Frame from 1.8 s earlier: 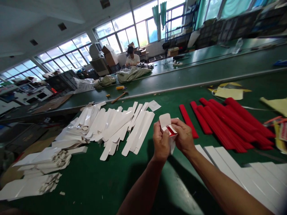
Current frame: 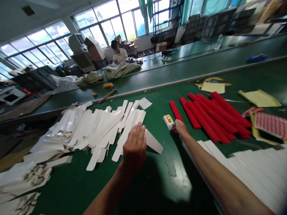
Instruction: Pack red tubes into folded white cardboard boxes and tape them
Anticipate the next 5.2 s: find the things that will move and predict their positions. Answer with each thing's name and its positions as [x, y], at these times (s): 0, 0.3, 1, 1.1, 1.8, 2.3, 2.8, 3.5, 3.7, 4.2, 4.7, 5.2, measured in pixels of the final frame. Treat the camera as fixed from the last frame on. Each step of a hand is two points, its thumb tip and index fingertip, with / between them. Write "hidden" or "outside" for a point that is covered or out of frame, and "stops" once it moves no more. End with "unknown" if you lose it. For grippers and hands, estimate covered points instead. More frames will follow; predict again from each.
long white cardboard box: [150, 140] [153, 143] [152, 142] [152, 142] [155, 136] [160, 132] [159, 135] [154, 134] [158, 138] [195, 163] [196, 169] [196, 169]
long white cardboard box: hidden hidden hidden hidden hidden hidden hidden hidden [133, 134] [133, 134] [129, 135] [159, 151]
left hand: [143, 139]/[146, 128] [146, 141]/[148, 130] [145, 143]/[147, 132] [145, 143]/[148, 132] [149, 135]/[151, 124] [156, 139]/[149, 125] [155, 143]/[156, 130] [154, 138]/[150, 123] [162, 134]/[144, 118] [126, 151]/[116, 141] [106, 155]/[111, 145] [135, 162]/[127, 120]
right hand: [174, 121]/[172, 121] [171, 120]/[171, 123] [170, 125]/[169, 127] [170, 126]/[169, 128] [162, 126]/[164, 125] [154, 135]/[157, 129] [153, 140]/[160, 142] [153, 146]/[157, 142] [159, 149]/[163, 146] [192, 170]/[197, 168] [163, 158]/[161, 135] [154, 168]/[153, 146]

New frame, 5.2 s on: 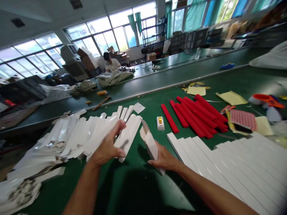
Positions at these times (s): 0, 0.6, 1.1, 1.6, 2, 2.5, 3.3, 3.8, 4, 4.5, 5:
long white cardboard box: [152, 146] [141, 130] [141, 127] [149, 130] [155, 137] [154, 144] [156, 142] [156, 147] [156, 144] [157, 146] [154, 146]
bundle of red tubes: [179, 114] [179, 114] [179, 114] [182, 80] [198, 79] [163, 115] [159, 137] hidden hidden hidden hidden
left hand: [129, 153]/[122, 120] [149, 130]/[139, 126] [151, 127]/[139, 125] [157, 132]/[146, 126] [164, 140]/[148, 131] [164, 146]/[145, 134] [152, 141]/[154, 134] [156, 149]/[153, 135] [156, 145]/[151, 131] [156, 145]/[162, 134] [155, 149]/[158, 136]
right hand: [148, 163]/[147, 144] [157, 123]/[162, 123] [165, 118]/[167, 116] [167, 92]/[164, 86] [165, 122]/[161, 111] [153, 149]/[149, 129] [157, 137]/[152, 129] [166, 138]/[156, 131] [153, 150]/[156, 130] [151, 147]/[153, 133] [151, 152]/[149, 133]

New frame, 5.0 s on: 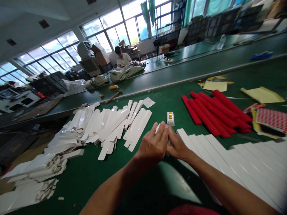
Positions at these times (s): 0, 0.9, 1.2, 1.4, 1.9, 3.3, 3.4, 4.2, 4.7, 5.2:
white tape dispenser with yellow roll: [170, 118] [191, 117] [269, 163] [277, 167] stops
long white cardboard box: [164, 137] [166, 136] [181, 139] [188, 145] [192, 148] [186, 141] [184, 137] [187, 137] [180, 139] [137, 174]
left hand: [165, 140]/[169, 128] [164, 133]/[168, 125] [177, 134]/[183, 126] [187, 139]/[194, 131] [192, 142]/[200, 135] [185, 138]/[189, 129] [187, 139]/[190, 130] [188, 143]/[194, 131] [191, 150]/[188, 134] [142, 145]/[138, 137]
right hand: [161, 143]/[160, 125] [190, 123]/[195, 121] [266, 168]/[282, 173] [270, 173]/outside outside [258, 176]/[265, 181] [237, 161]/[239, 165] [191, 139]/[199, 150] [181, 141]/[191, 146] [205, 131]/[210, 135]

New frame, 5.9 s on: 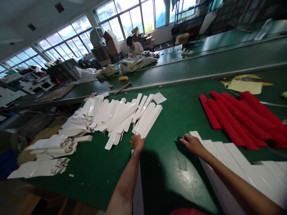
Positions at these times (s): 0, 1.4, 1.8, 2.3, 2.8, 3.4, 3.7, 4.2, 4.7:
long white cardboard box: [150, 122] [202, 120] [191, 126] [204, 137] [201, 140] [204, 144] [196, 139] [201, 133] [205, 138]
bundle of red tubes: hidden [232, 120] [235, 123] outside outside [203, 125] [185, 130] [190, 130] hidden
left hand: [144, 139]/[141, 137] [191, 132]/[180, 119] [192, 134]/[181, 119] [201, 141]/[186, 120] [200, 141]/[183, 118] [200, 141]/[180, 119] [196, 138]/[174, 119] [191, 133]/[190, 122] [182, 132]/[188, 122]
right hand: [181, 139]/[184, 142] [227, 129]/[229, 123] [228, 122]/[231, 124] [280, 110]/[275, 94] [225, 133]/[230, 117] [222, 137]/[206, 109] [200, 127]/[185, 122] [190, 121]/[184, 115] [200, 125]/[189, 123]

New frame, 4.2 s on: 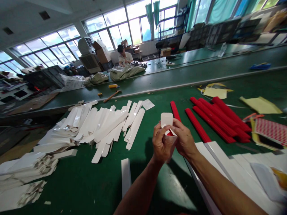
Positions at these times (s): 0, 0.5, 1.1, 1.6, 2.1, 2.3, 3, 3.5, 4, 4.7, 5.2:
long white cardboard box: [169, 136] [170, 141] [172, 148] [173, 147] [187, 150] [210, 148] [256, 169] [255, 171] [172, 160] [181, 156] [174, 155]
left hand: [171, 137]/[170, 127] [163, 136]/[168, 127] [168, 135]/[171, 125] [170, 139]/[173, 130] [170, 142]/[175, 132] [168, 140]/[175, 131] [171, 143]/[180, 135] [171, 143]/[181, 136] [165, 138]/[169, 130] [183, 150]/[173, 131] [176, 155]/[183, 141]
right hand: [169, 126]/[165, 121] [178, 129]/[169, 127] [162, 141]/[167, 125] [161, 142]/[164, 125] [166, 151]/[166, 132] [227, 153]/[226, 143] [285, 188]/outside outside unknown

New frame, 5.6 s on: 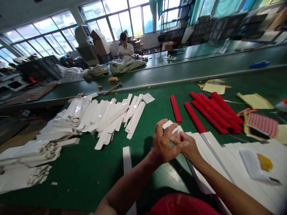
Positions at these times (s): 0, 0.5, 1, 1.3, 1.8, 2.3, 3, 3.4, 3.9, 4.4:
long white cardboard box: [172, 131] [153, 163] [132, 178] [116, 159] stops
long white cardboard box: [136, 119] [136, 119] [136, 119] [136, 119] [148, 126] [173, 142] [163, 117] [165, 118] [177, 123] [186, 130]
bundle of red tubes: [176, 109] [176, 109] [176, 109] [176, 109] [176, 109] [176, 109] [176, 109] [185, 99] [272, 76] [207, 98]
left hand: [184, 140]/[176, 124] [149, 133]/[141, 125] [128, 161]/[122, 150] [126, 142]/[119, 135] [146, 133]/[145, 138] [162, 146]/[162, 129] [171, 114]/[165, 110] [171, 118]/[159, 103] [188, 131]/[174, 115] [197, 136]/[184, 118]
right hand: [169, 138]/[179, 144] [149, 161]/[152, 154] [145, 168]/[148, 167] [153, 152]/[157, 155] [160, 139]/[157, 127] [172, 149]/[166, 138] [170, 102]/[176, 105] [184, 91]/[179, 97] [227, 105]/[216, 93] [193, 128]/[192, 120]

